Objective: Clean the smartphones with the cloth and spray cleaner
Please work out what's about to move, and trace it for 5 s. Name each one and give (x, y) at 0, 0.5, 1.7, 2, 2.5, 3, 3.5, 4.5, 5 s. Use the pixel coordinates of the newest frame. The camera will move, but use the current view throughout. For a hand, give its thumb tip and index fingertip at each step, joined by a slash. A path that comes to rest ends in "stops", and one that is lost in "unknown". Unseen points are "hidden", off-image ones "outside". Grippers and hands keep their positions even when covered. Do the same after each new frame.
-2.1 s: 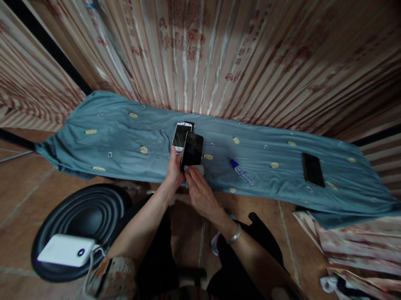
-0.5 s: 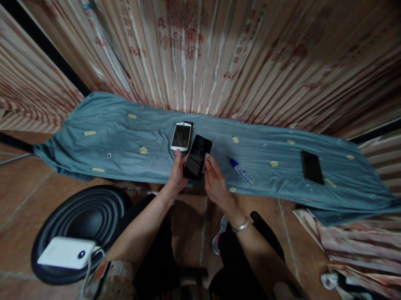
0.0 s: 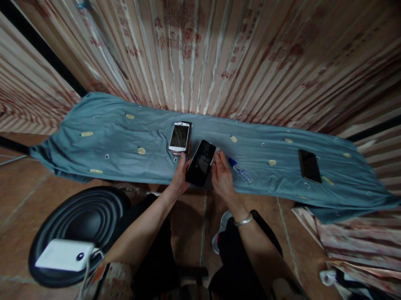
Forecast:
blue-purple gradient smartphone: (201, 163) (203, 167) (200, 179) (200, 169) (193, 164) (189, 165) (186, 166) (183, 161) (195, 163)
small grey cleaning cloth: (216, 153) (218, 154) (207, 159) (203, 163) (190, 173) (185, 177) (185, 180) (195, 181) (207, 171)
left hand: (184, 151)/(204, 153) (191, 154)/(209, 157) (196, 162)/(212, 161) (187, 160)/(206, 159) (177, 157)/(196, 157) (172, 157)/(192, 155) (166, 157)/(187, 156) (159, 153)/(182, 155) (177, 154)/(196, 155)
right hand: (214, 165)/(214, 151) (217, 164)/(215, 150) (210, 173)/(203, 159) (203, 180)/(193, 165) (192, 189)/(182, 174) (188, 191)/(177, 182) (189, 192)/(178, 187) (198, 178)/(192, 176) (206, 168)/(206, 164)

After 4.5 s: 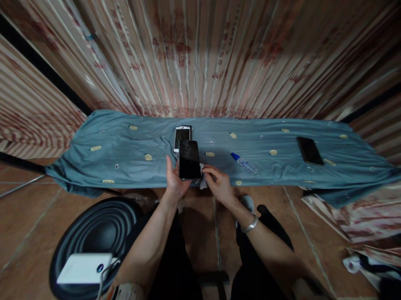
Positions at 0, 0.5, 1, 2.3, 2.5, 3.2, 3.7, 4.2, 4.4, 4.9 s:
blue-purple gradient smartphone: (189, 159) (201, 160) (209, 163) (208, 162) (208, 163) (205, 164) (213, 173) (211, 172) (211, 172) (208, 168)
small grey cleaning cloth: (203, 178) (213, 166) (223, 168) (220, 176) (218, 176) hidden hidden (217, 165) (217, 165) (214, 168)
left hand: (167, 155)/(187, 154) (183, 154)/(201, 152) (197, 155)/(208, 158) (220, 177)/(201, 151) (218, 177)/(200, 151) (208, 165)/(199, 155) (217, 174)/(207, 161) (213, 173)/(209, 161) (212, 173)/(208, 160) (208, 167)/(206, 157)
right hand: (205, 174)/(199, 173) (212, 163)/(211, 160) (220, 155)/(220, 157) (214, 159)/(216, 159) (212, 159)/(213, 159) (212, 165)/(202, 156) (221, 158)/(214, 150) (219, 159)/(214, 153) (218, 159)/(214, 155) (212, 161)/(210, 159)

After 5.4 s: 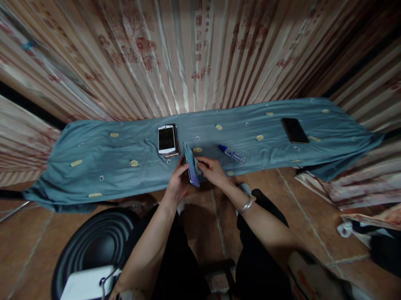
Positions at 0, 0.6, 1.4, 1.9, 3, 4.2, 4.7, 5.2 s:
blue-purple gradient smartphone: (191, 164) (185, 162) (186, 161) (189, 161) (201, 172) (198, 170) (195, 168) (192, 167)
small grey cleaning cloth: (198, 167) (199, 179) (191, 167) (192, 168) (205, 149) (205, 150) (207, 152) (204, 155)
left hand: (189, 164)/(189, 154) (181, 158)/(182, 157) (186, 158)/(185, 158) (190, 160)/(188, 159) (198, 164)/(202, 164) (195, 163)/(196, 167) (190, 163)/(194, 164) (186, 161)/(190, 161)
right hand: (197, 164)/(191, 160) (200, 175)/(191, 168) (197, 174)/(185, 168) (200, 174)/(186, 167) (207, 161)/(200, 148) (207, 162)/(200, 149) (208, 162)/(203, 149) (209, 164)/(200, 153)

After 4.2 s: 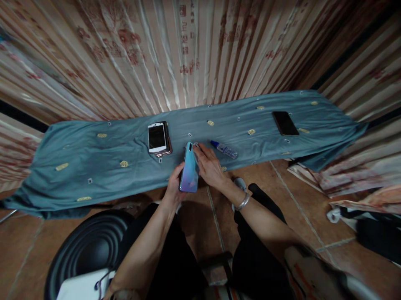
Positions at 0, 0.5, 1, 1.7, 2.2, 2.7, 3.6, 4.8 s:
left hand: (186, 161)/(187, 165) (181, 161)/(184, 162) (177, 159)/(181, 159) (185, 161)/(186, 165) unknown
right hand: (199, 159)/(191, 147) (200, 159)/(194, 146) (201, 161)/(191, 151) (202, 159)/(191, 147) (202, 160)/(190, 149) (198, 163)/(187, 154) (197, 165)/(185, 154) (200, 162)/(189, 150)

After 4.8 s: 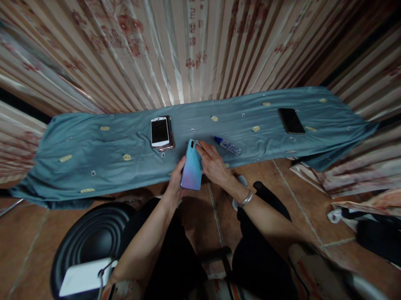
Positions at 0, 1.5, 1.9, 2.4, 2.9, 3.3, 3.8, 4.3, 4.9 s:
blue-purple gradient smartphone: (192, 165) (187, 163) (188, 162) (184, 161) (188, 163) (188, 161) (188, 162) (193, 165) (195, 166)
small grey cleaning cloth: (197, 145) (196, 146) (196, 148) (189, 155) (192, 153) (190, 155) (187, 157) (191, 153) (192, 150)
left hand: (188, 155)/(191, 157) (180, 155)/(188, 152) (180, 155)/(189, 152) (176, 154)/(183, 151) (181, 155)/(188, 153) (180, 155)/(187, 152) (181, 155)/(188, 154) (188, 157)/(193, 155) (189, 157)/(195, 156)
right hand: (203, 157)/(192, 145) (201, 161)/(191, 148) (201, 162)/(190, 150) (196, 168)/(184, 158) (199, 165)/(187, 155) (198, 167)/(185, 157) (195, 170)/(182, 160) (198, 164)/(187, 155) (199, 163)/(188, 154)

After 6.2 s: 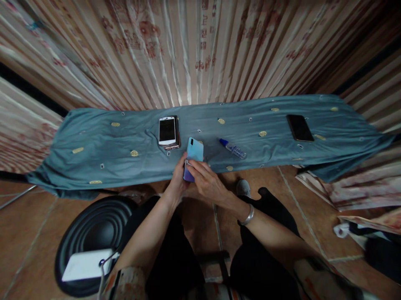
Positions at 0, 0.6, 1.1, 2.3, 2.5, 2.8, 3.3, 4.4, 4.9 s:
small grey cleaning cloth: (187, 163) (183, 167) (182, 166) (196, 153) (194, 154) (190, 160) (195, 156) (201, 149) (197, 146)
left hand: (188, 152)/(195, 155) (186, 151)/(198, 154) (183, 149)/(193, 153) (190, 149)/(195, 152) (188, 148)/(195, 150) (184, 147)/(194, 145) (184, 147)/(193, 147) (183, 147)/(192, 147) (176, 148)/(185, 145)
right hand: (196, 176)/(184, 166) (194, 179)/(179, 167) (192, 179)/(178, 166) (202, 166)/(192, 155) (200, 168)/(190, 156) (198, 173)/(186, 163) (201, 169)/(191, 157) (207, 160)/(197, 150) (201, 156)/(191, 147)

